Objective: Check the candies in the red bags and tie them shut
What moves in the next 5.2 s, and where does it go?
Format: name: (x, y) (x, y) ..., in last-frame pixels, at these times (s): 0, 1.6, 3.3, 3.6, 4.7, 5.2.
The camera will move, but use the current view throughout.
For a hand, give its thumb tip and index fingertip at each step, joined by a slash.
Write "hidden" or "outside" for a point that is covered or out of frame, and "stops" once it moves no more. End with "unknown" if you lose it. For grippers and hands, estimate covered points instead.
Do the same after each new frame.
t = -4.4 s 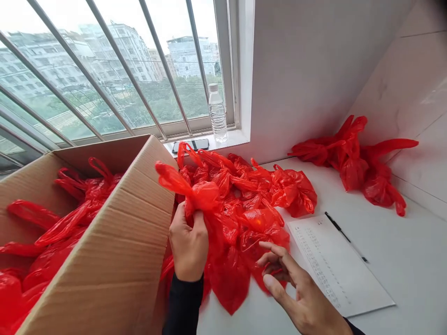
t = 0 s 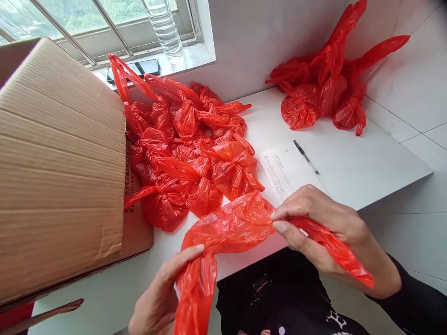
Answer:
red plastic candy bag: (234, 226) (221, 229) (228, 233) (228, 231) (228, 233) (224, 229)
left hand: (205, 266)/(200, 252) (195, 241)/(194, 237) (206, 223)/(210, 221) (202, 224)/(208, 222) stops
right hand: (280, 226)/(276, 225) (245, 245)/(236, 248) (240, 226)/(226, 222) (249, 220)/(240, 218) (244, 214)/(239, 215) (233, 227)/(227, 229)

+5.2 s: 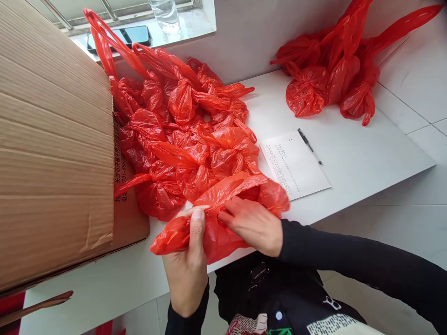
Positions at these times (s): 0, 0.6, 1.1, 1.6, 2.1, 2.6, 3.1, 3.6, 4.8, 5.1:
red plastic candy bag: (223, 219) (223, 219) (222, 220) (224, 220) (228, 219) (235, 218) (242, 224) (251, 236) (240, 276) (225, 236)
left hand: (199, 215)/(204, 212) (189, 208)/(195, 204) (192, 205)/(198, 201) (191, 206)/(199, 201) (196, 209)/(203, 201) (207, 223)/(189, 199) (163, 244)/(188, 245) (150, 267)/(172, 251) unknown
right hand: (232, 217)/(226, 219) (235, 220)/(234, 213) (216, 214)/(217, 210) (252, 208)/(240, 207) (260, 208)/(246, 207) (259, 232)/(242, 225) (298, 229)/(287, 227) (323, 201)/(305, 187) (224, 309)/(191, 262) (230, 247)/(227, 232)

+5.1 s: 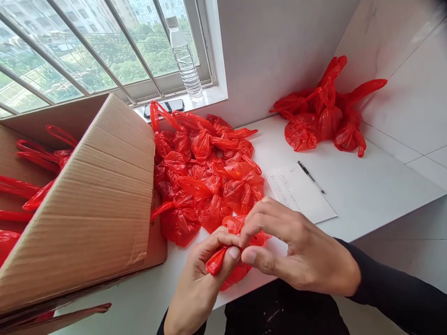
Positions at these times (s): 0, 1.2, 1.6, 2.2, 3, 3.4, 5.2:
red plastic candy bag: (239, 249) (237, 248) (236, 248) (237, 248) (231, 243) (205, 163) (192, 170)
left hand: (237, 250)/(244, 252) (195, 278)/(201, 260) (235, 258)/(234, 235) (231, 260)/(231, 236) (213, 230)/(218, 239) (194, 152)/(180, 141) unknown
right hand: (242, 254)/(240, 244) (269, 220)/(270, 224) (243, 254)/(227, 235) (249, 255)/(230, 236) (248, 252)/(245, 256) (230, 173)/(224, 157) (303, 177)/(301, 168)

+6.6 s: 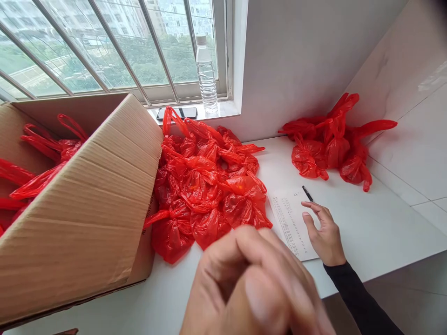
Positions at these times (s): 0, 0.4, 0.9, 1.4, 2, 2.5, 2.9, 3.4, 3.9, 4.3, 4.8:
red plastic candy bag: (308, 158) (308, 158) (308, 158) (308, 158) (302, 155) (309, 151) (265, 207) (243, 266) (258, 272) (259, 281) (259, 275)
left hand: (248, 224)/(268, 237) (203, 176)/(194, 169) (210, 184)/(209, 173) (247, 202)/(247, 191) (248, 178)/(242, 168) (253, 206)/(258, 185) (244, 237)/(235, 216) (218, 285)/(221, 261) (220, 283)/(223, 264) (223, 285)/(225, 279) (225, 282)/(226, 277)
right hand: (307, 213)/(303, 204) (296, 217)/(291, 209) (279, 214)/(275, 204) (297, 167)/(299, 162) (298, 162)/(306, 155) (314, 149)/(318, 148) (293, 208)/(291, 205) (274, 282)/(263, 288) (298, 278)/(291, 284) (274, 294)/(262, 269) (298, 269)/(297, 269)

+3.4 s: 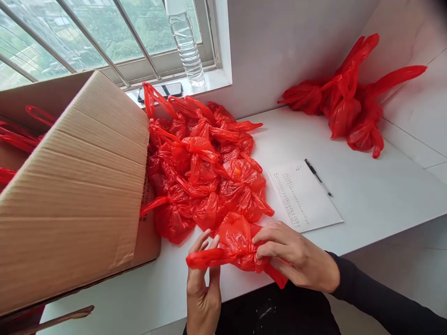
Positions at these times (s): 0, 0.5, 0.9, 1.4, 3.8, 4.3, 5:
red plastic candy bag: (241, 244) (256, 248) (258, 255) (257, 250) (238, 266) (238, 266) (245, 268)
left hand: (218, 262)/(218, 241) (220, 260)/(221, 244) (223, 262)/(224, 256) (222, 260)/(223, 255) (207, 286)/(195, 268) unknown
right hand: (271, 256)/(260, 262) (295, 250)/(287, 256) (272, 265)/(260, 245) (295, 242)/(294, 242) (257, 265)/(238, 253) (243, 265)/(252, 263) (282, 259)/(258, 242)

